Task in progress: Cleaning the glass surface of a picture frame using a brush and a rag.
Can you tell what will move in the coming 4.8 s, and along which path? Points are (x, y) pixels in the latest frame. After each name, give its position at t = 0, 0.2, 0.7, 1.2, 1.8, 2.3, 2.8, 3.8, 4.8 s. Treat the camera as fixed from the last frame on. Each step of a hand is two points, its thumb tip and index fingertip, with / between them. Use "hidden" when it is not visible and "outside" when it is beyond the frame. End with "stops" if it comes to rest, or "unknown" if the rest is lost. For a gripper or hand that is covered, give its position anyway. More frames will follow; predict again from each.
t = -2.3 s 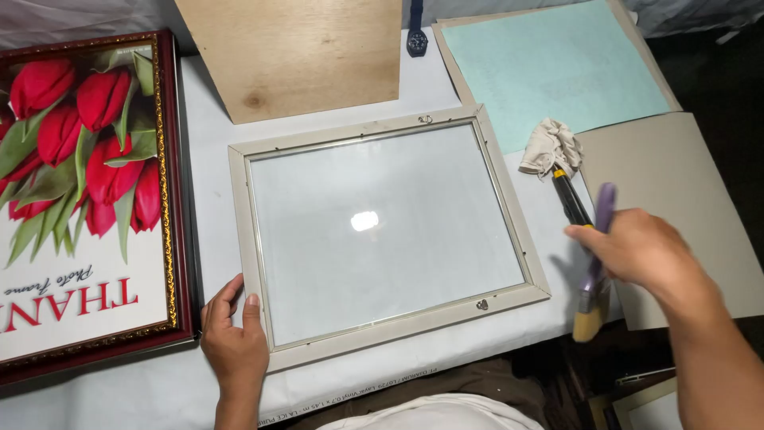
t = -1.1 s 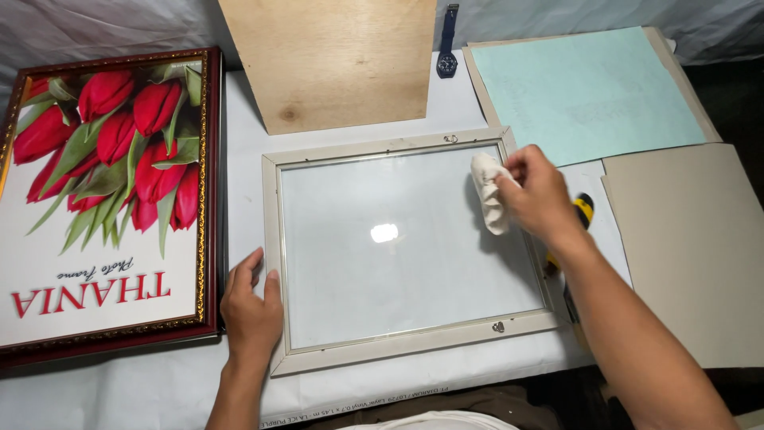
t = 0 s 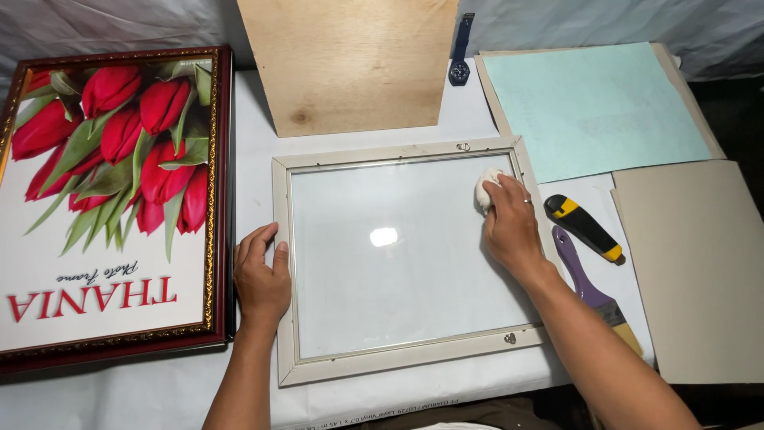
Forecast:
white rag: (488, 190) (485, 183) (305, 211) (416, 189) (431, 205) (358, 200) (478, 177) (434, 194) (482, 257)
black and yellow utility knife: (584, 228) (584, 228) (584, 228) (584, 228) (616, 222) (607, 239) stops
left hand: (282, 243)/(277, 226) (282, 243)/(278, 227) (285, 247)/(280, 224) (283, 248)/(279, 222) (287, 244)/(284, 221) (285, 248)/(283, 225) (287, 243)/(287, 222) (283, 236)/(286, 204) (281, 237)/(284, 206)
right hand: (491, 205)/(484, 185) (479, 197)/(490, 169) (314, 225)/(306, 190) (420, 209)/(418, 176) (598, 229)/(626, 213) (340, 229)/(353, 193) (481, 200)/(480, 172) (435, 216)/(431, 189) (480, 277)/(478, 254)

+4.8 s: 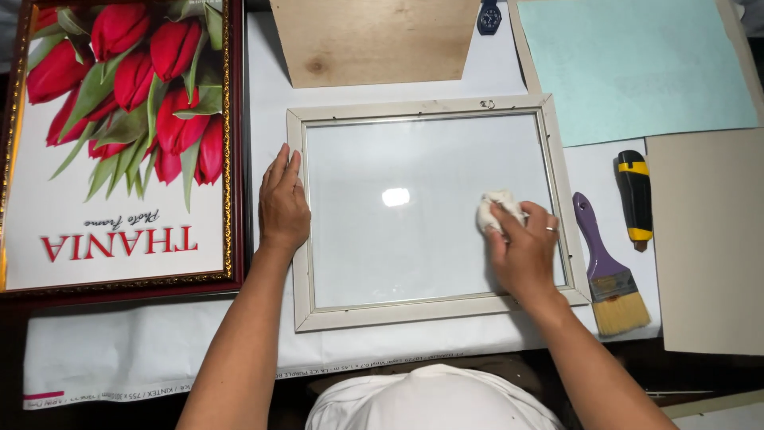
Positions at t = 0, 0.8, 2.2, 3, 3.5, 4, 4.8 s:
white rag: (497, 211) (327, 162) (346, 263) (353, 205) (479, 206) (398, 148) (389, 217)
left hand: (294, 181)/(297, 149) (299, 186)/(298, 157) (304, 190)/(305, 162) (305, 189)/(306, 163) (305, 185)/(305, 160) (298, 180)/(298, 152) (376, 186)/(391, 196)
right hand: (492, 231)/(493, 209) (342, 171)/(325, 165) (356, 266)/(355, 273) (352, 219)/(345, 205) (469, 228)/(468, 198) (396, 172)/(391, 144) (411, 212)/(413, 202)

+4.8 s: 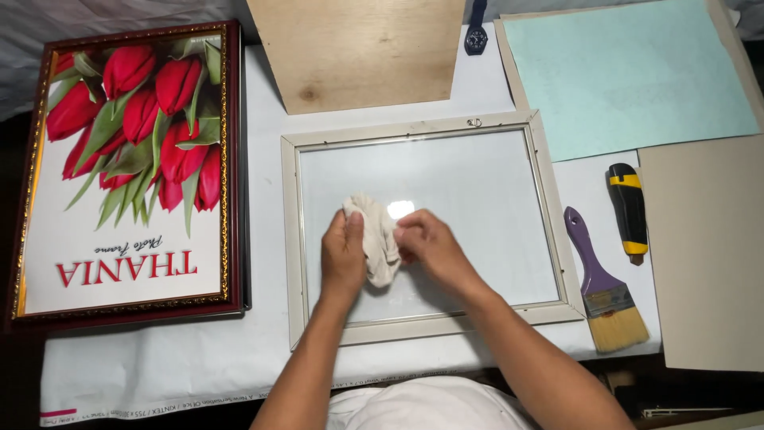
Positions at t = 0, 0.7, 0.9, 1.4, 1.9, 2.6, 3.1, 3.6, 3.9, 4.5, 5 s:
white rag: (376, 239) (324, 151) (339, 149) (401, 144) (469, 143) (518, 141) (523, 187) (550, 268) (548, 278) (390, 288) (381, 263)
left hand: (355, 213)/(372, 221) (332, 160)/(319, 159) (345, 162)/(332, 149) (409, 161)/(392, 143) (472, 161)/(459, 146) (509, 153)/(511, 139) (511, 200)/(522, 186) (533, 275)/(547, 270) (531, 279)/(541, 293) (390, 308)/(397, 317) (374, 275)/(359, 234)
right hand: (395, 235)/(399, 223) (530, 153)/(534, 133) (529, 155)/(532, 132) (533, 157)/(533, 131) (536, 157)/(533, 131) (537, 157)/(532, 132) (534, 159)/(532, 135) (538, 153)/(537, 131) (536, 155)/(536, 131) (529, 158)/(531, 131) (476, 193)/(486, 158)

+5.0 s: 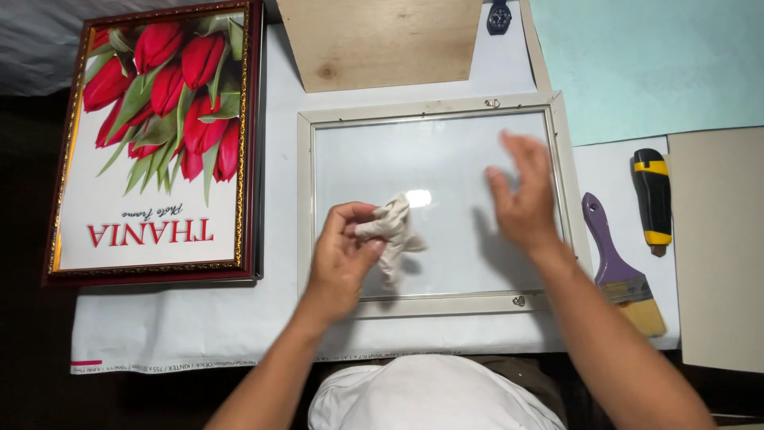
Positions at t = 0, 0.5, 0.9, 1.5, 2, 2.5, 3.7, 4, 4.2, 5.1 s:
white rag: (392, 233) (523, 185) (457, 181) (516, 140) (323, 239) (493, 135) (443, 185) (434, 156) (315, 196) (358, 213)
left hand: (384, 244)/(371, 205) (332, 230)/(322, 209) (302, 237)/(301, 217) (304, 237)/(296, 216) (304, 238)/(296, 214) (309, 238)/(299, 212) stops
right hand: (490, 170)/(501, 135) (517, 197)/(532, 170) (458, 209)/(450, 188) (514, 159)/(524, 128) (335, 256)/(319, 245) (478, 156)/(494, 130) (446, 202)/(437, 175) (434, 174)/(433, 151) (322, 217)/(311, 186) (375, 239)/(355, 206)

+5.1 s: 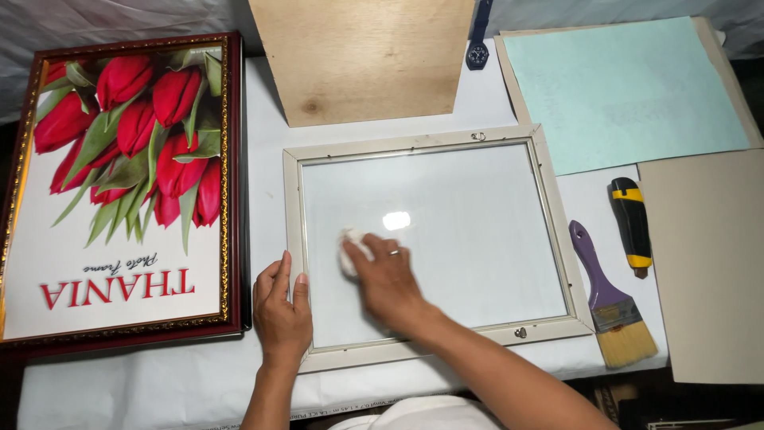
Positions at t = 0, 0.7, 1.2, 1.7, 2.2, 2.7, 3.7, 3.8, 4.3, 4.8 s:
white rag: (351, 250) (333, 291) (423, 254) (304, 170) (444, 158) (530, 170) (310, 170) (308, 172) (325, 283) (329, 178)
right hand: (370, 276)/(347, 242) (355, 317)/(325, 287) (421, 281)/(416, 247) (311, 188)/(303, 166) (452, 176)/(449, 149) (540, 167)/(555, 138) (316, 178)/(302, 167) (315, 180)/(298, 170) (332, 293)/(313, 285) (333, 193)/(322, 167)

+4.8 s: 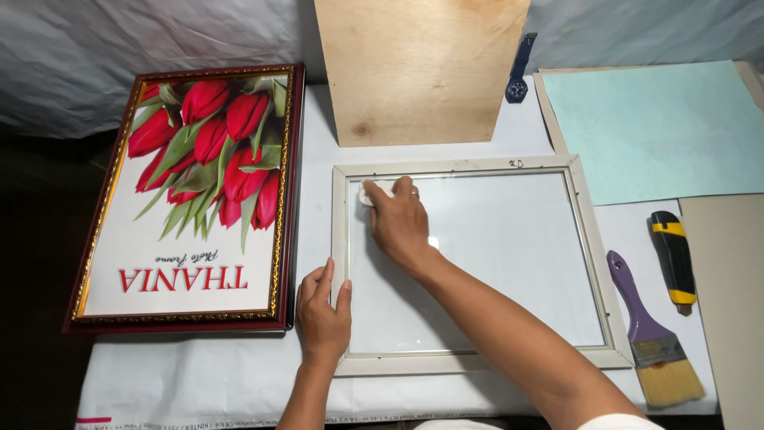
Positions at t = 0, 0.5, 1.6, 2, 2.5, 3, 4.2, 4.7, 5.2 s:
white rag: (374, 192) (376, 185) (570, 232) (609, 331) (524, 289) (458, 300) (565, 332) (468, 332) (350, 339)
left hand: (346, 285)/(329, 261) (342, 283)/(328, 259) (346, 284)/(331, 260) (346, 285)/(332, 260) (348, 283)/(336, 260) (347, 283)/(334, 262) (348, 290)/(335, 267) (337, 291)/(334, 268) (324, 294)/(326, 266)
right hand: (376, 206)/(368, 182) (379, 196)/(374, 182) (577, 210)/(577, 231) (624, 323)/(603, 304) (527, 300)/(519, 283) (473, 308)/(454, 299) (594, 349)/(568, 327) (487, 352)/(470, 319) (359, 348)/(361, 319)

